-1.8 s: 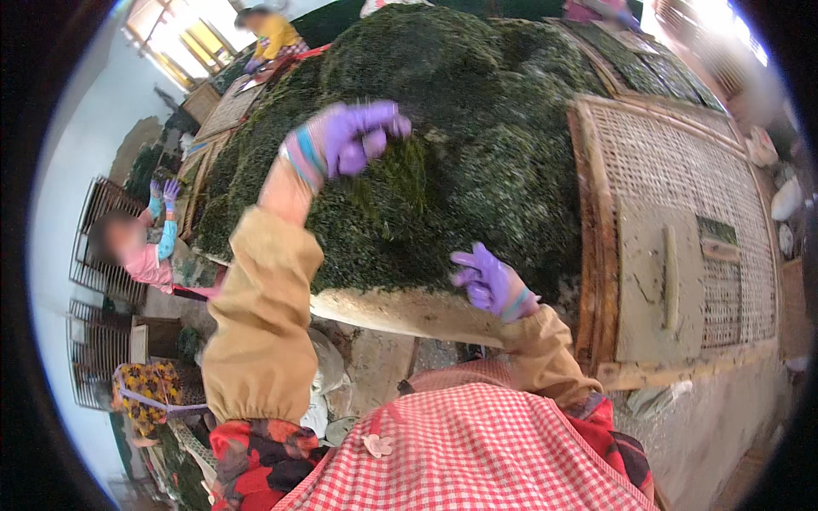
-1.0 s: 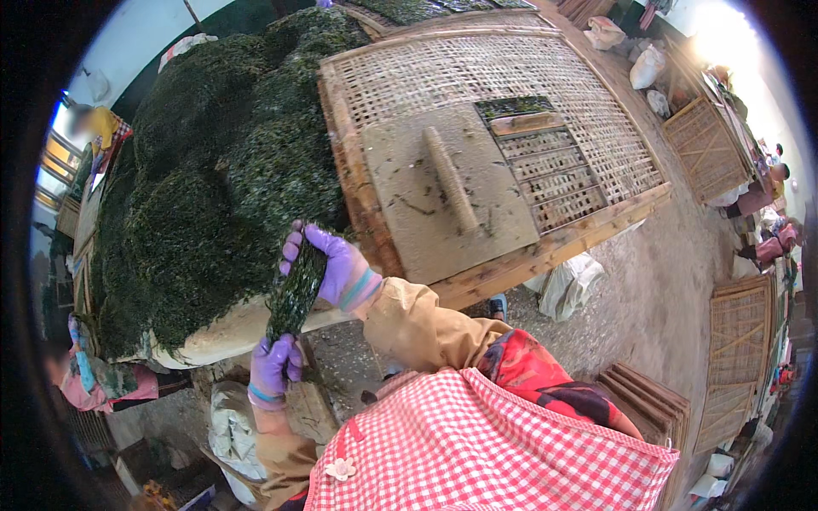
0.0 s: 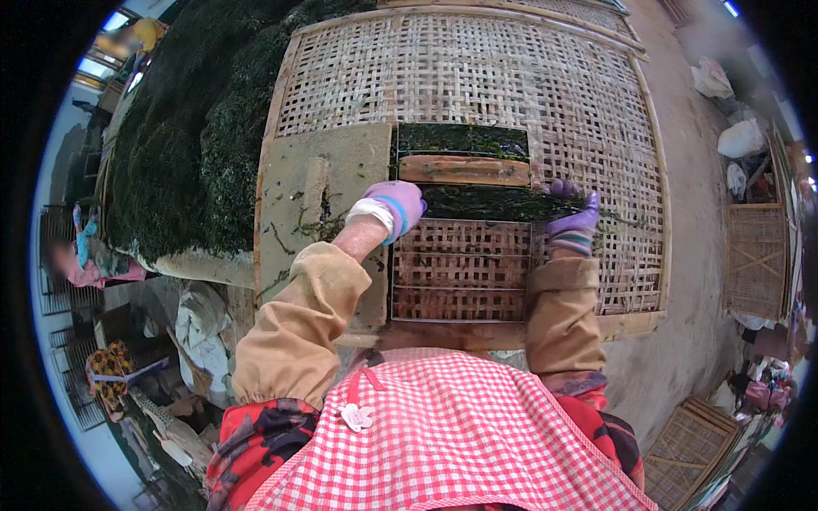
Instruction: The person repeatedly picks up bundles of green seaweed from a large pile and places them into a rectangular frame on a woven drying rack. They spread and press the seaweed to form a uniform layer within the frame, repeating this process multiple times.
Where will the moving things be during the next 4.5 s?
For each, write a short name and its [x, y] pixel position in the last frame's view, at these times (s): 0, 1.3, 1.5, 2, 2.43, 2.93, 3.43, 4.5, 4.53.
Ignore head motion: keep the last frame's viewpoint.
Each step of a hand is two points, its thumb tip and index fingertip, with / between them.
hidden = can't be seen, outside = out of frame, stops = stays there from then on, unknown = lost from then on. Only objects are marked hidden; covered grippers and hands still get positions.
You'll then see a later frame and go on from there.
long bundle of green seaweed: [486, 202] [458, 200] [453, 201] [466, 200] stops
small clump of green seaweed: hidden hidden hidden hidden hidden hidden [251, 176] [98, 125] [89, 125]
left hand: [423, 206]/[406, 207] [330, 209]/[322, 211] [283, 208]/[276, 214] [362, 204]/[375, 177] [350, 210]/[357, 183] [191, 257]/[189, 255] [259, 194]/[264, 179] [81, 141]/[78, 143] [74, 140]/[73, 138]
right hand: [596, 192]/[576, 184] [428, 232]/[432, 203] [427, 232]/[431, 204] [427, 231]/[432, 204] [436, 232]/[439, 201] [455, 236]/[457, 205] [459, 240]/[462, 211] [440, 231]/[442, 200] [440, 232]/[442, 200]

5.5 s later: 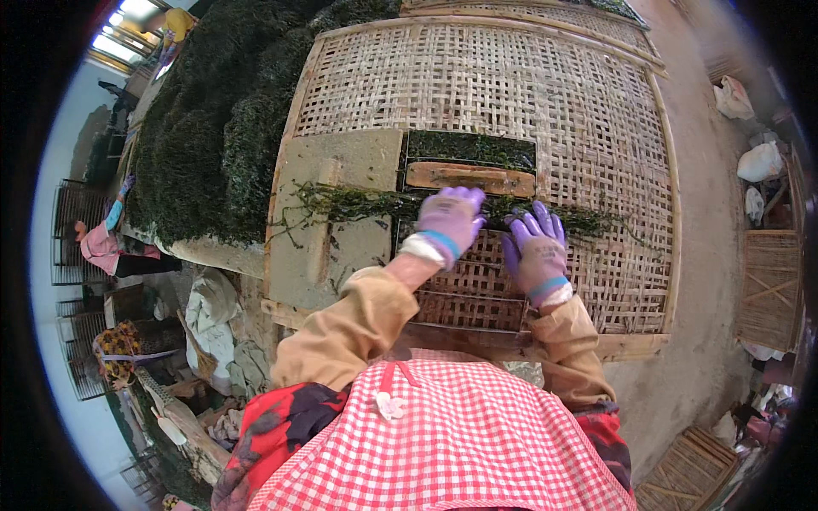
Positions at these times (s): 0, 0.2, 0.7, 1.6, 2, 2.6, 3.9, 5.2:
left hand: [475, 214]/[473, 197] [445, 205]/[447, 200] [423, 229]/[439, 209] [411, 220]/[427, 201] [466, 232]/[479, 211] [500, 238]/[514, 218] [401, 205]/[401, 188] [384, 215]/[380, 203]
right hand: [508, 238]/[513, 222] [506, 236]/[514, 222] [504, 232]/[512, 225] [526, 216]/[528, 208] [515, 234]/[523, 225] [543, 206]/[543, 189] [418, 236]/[416, 204] [420, 240]/[426, 219]

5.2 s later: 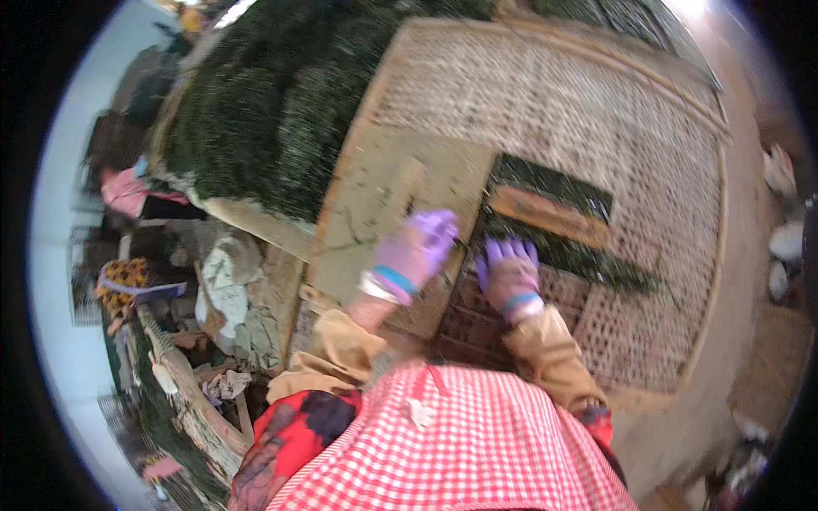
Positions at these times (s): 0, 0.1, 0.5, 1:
left hand: [461, 233]/[457, 219] [460, 231]/[454, 218] [480, 234]/[489, 214] [525, 251]/[539, 231]
right hand: [482, 261]/[490, 240] [483, 259]/[492, 238] [497, 272]/[508, 253] [607, 295]/[626, 270]

